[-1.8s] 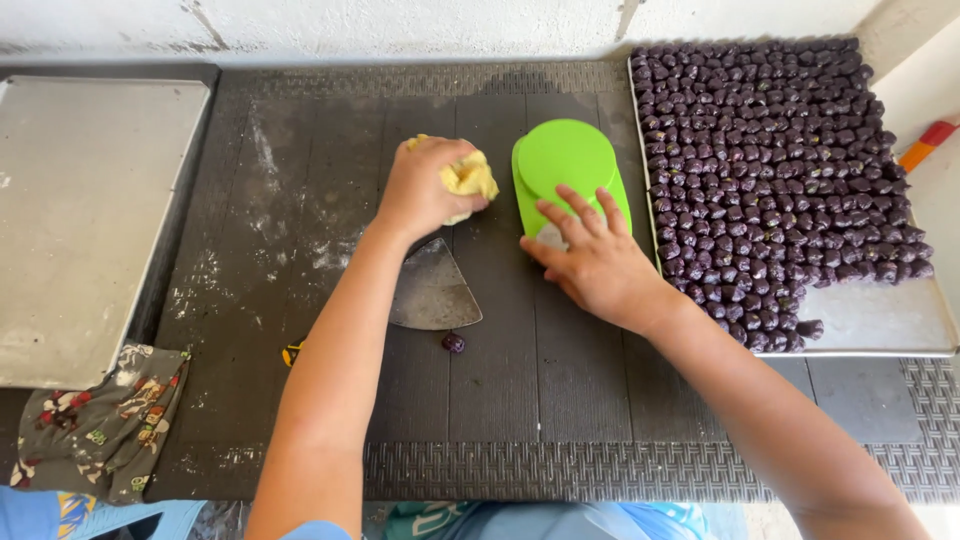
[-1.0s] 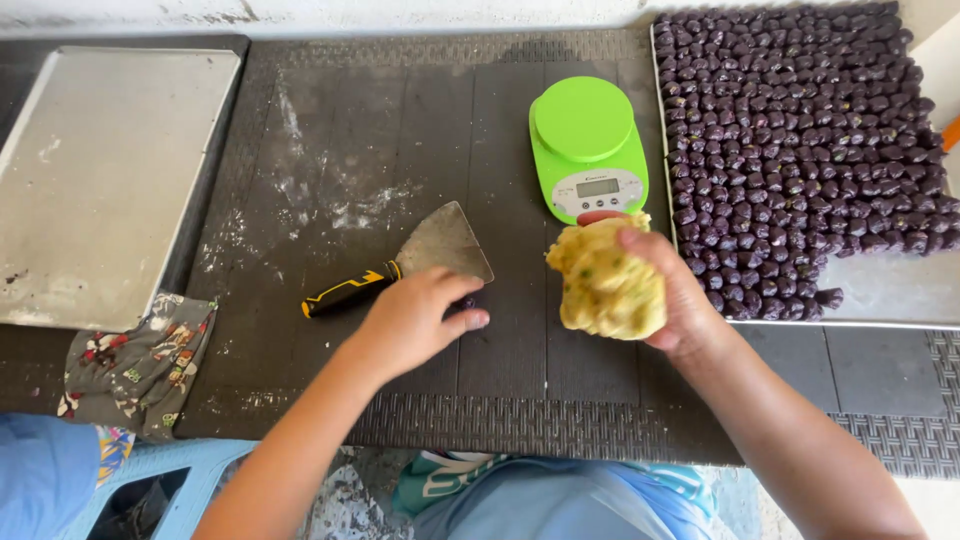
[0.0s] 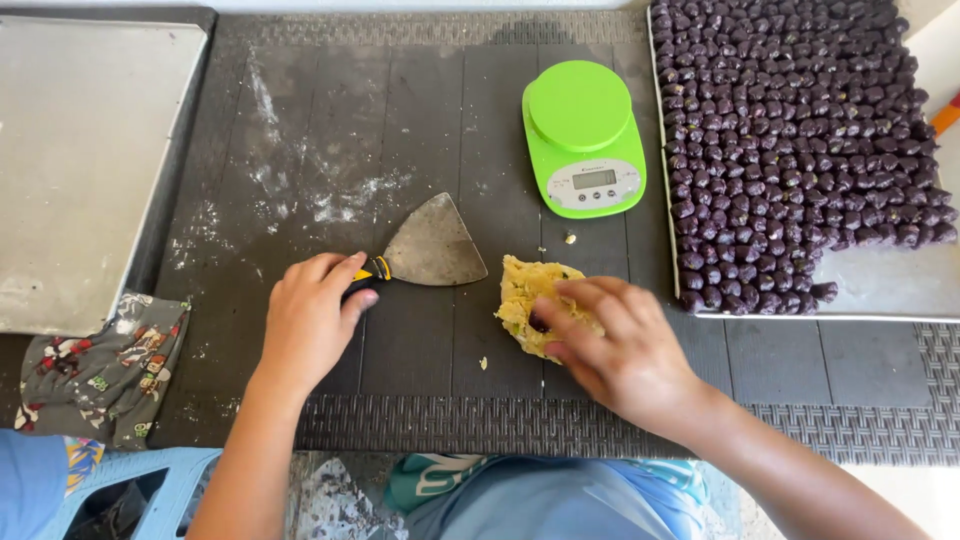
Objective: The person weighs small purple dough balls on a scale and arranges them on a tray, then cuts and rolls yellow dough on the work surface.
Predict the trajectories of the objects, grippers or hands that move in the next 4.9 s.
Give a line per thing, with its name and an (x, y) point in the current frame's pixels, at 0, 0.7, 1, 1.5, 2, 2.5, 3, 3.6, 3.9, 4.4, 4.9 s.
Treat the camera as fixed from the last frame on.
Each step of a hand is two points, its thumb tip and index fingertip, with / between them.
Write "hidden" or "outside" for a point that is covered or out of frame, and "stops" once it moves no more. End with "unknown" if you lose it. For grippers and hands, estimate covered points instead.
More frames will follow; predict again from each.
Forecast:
yellow dough lump: (543, 306) (543, 306) (494, 303) (574, 250) (463, 354) (396, 227) (437, 219) (444, 216) (438, 213) (433, 232) (441, 225)
metal scraper with black and yellow handle: (390, 266) (325, 281) (253, 293) (255, 293) (229, 297) (215, 283) (589, 95) (474, 159) (460, 131) (449, 143) (410, 156)
small purple dough ball: (540, 320) (556, 317) hidden hidden hidden hidden (411, 195) (433, 206) (426, 203) (420, 206) hidden
left hand: (372, 299)/(362, 262) (315, 321)/(299, 287) (258, 329)/(231, 311) (258, 325)/(234, 310) (241, 326)/(206, 314) (237, 313)/(210, 295) (416, 188)/(407, 156) (443, 212)/(433, 188) (433, 209)/(426, 181) (408, 205)/(415, 192) (402, 218)/(406, 206)
right hand: (553, 342)/(544, 305) (569, 334)/(575, 260) (452, 371)/(452, 296) (571, 271)/(575, 213) (436, 409)/(435, 321) (351, 230)/(351, 150) (524, 81)/(548, 77) (433, 120)/(453, 148) (428, 80)/(449, 118) (424, 77)/(426, 117) (350, 119)/(390, 144)

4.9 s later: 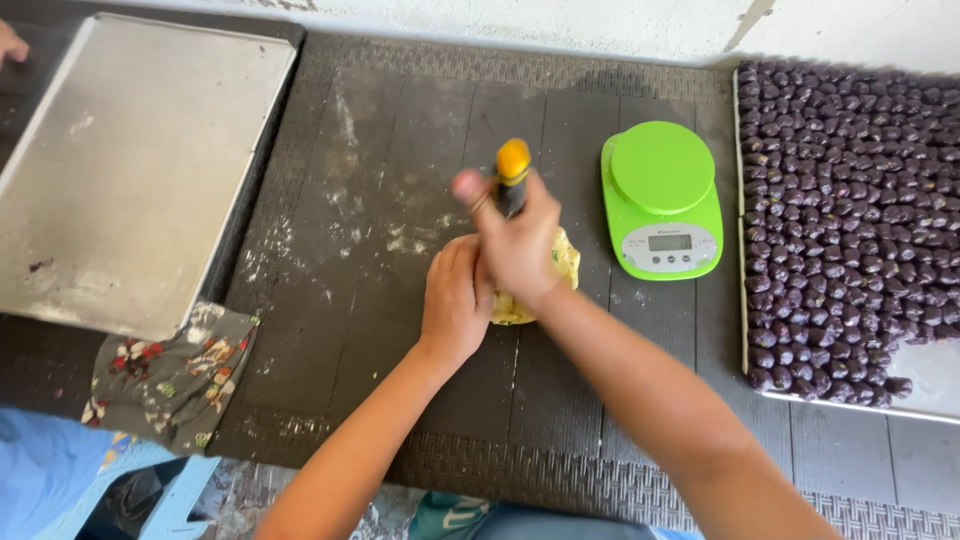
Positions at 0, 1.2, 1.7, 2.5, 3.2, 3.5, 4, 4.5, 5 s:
yellow dough lump: (533, 279) (560, 290) (560, 290) (560, 290) (596, 354) (637, 348) (548, 451) (536, 379) (500, 257)
metal scraper with black and yellow handle: (510, 207) (493, 314) (501, 155) (422, 131) stops
yellow dough chunk: hidden (451, 346) (355, 324) (325, 334) stops
oblong yellow dough piece: hidden (528, 288) (528, 288) (528, 288) (534, 292) (488, 246) (341, 291) stops
left hand: (484, 260)/(488, 247) (469, 381)/(437, 306) (379, 356)/(342, 298) (488, 297)/(426, 232) (555, 352)/(554, 261) (513, 273)/(493, 228) (335, 339)/(301, 268) (319, 340)/(300, 275) (317, 333)/(295, 278)
right hand: (463, 169)/(492, 193) (458, 285)/(469, 307) (465, 149)/(469, 132) (516, 210)/(511, 191) (560, 347)/(574, 287) (597, 326)/(603, 304) (495, 419)/(495, 321) (517, 475)/(521, 376) (395, 197)/(416, 132)

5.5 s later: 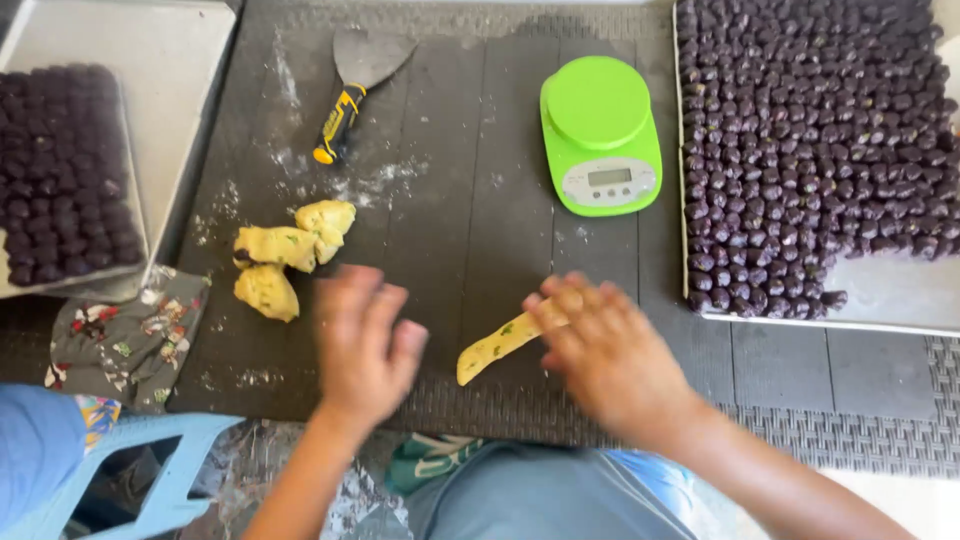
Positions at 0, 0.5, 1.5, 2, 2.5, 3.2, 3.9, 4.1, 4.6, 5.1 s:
yellow dough lump: (521, 332) (511, 294) (499, 250) (531, 247) (518, 347) (518, 308) (522, 300) (513, 339) (513, 333) (507, 342)
metal scraper with black and yellow handle: (355, 89) (355, 89) (355, 89) (355, 89) (355, 89) (355, 89) (355, 89) (351, 85) (773, 156) (695, 288)
left hand: (414, 328)/(391, 285) (486, 318)/(482, 299) (482, 222)/(454, 179) (488, 246)/(466, 186) (468, 433)/(468, 356) (530, 258)/(504, 210) (389, 136)/(346, 93) (353, 124)/(323, 107) (601, 314)/(564, 247) (621, 363)/(627, 343)
right hand: (537, 366)/(523, 304) (523, 310)/(504, 258) (470, 207)/(467, 153) (468, 224)/(491, 164) (568, 429)/(585, 358) (522, 249)/(549, 189) (523, 355)/(538, 266) (537, 397)/(541, 312) (721, 126)/(719, 122) (668, 253)/(658, 270)

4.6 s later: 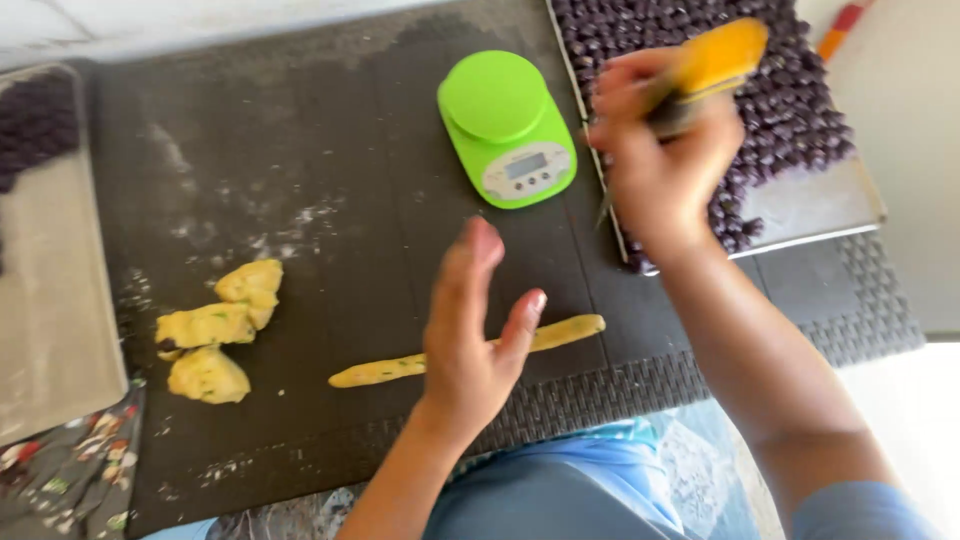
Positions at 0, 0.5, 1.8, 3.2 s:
metal scraper with black and yellow handle: (660, 120) (630, 256) (511, 302) (396, 349)
left hand: (548, 309)/(492, 256) (585, 342)/(585, 322) (501, 364)/(491, 348) (378, 378)/(382, 366)
right hand: (605, 105)/(601, 102) (595, 231)/(591, 249) (475, 283)/(488, 305) (361, 308)/(379, 321)

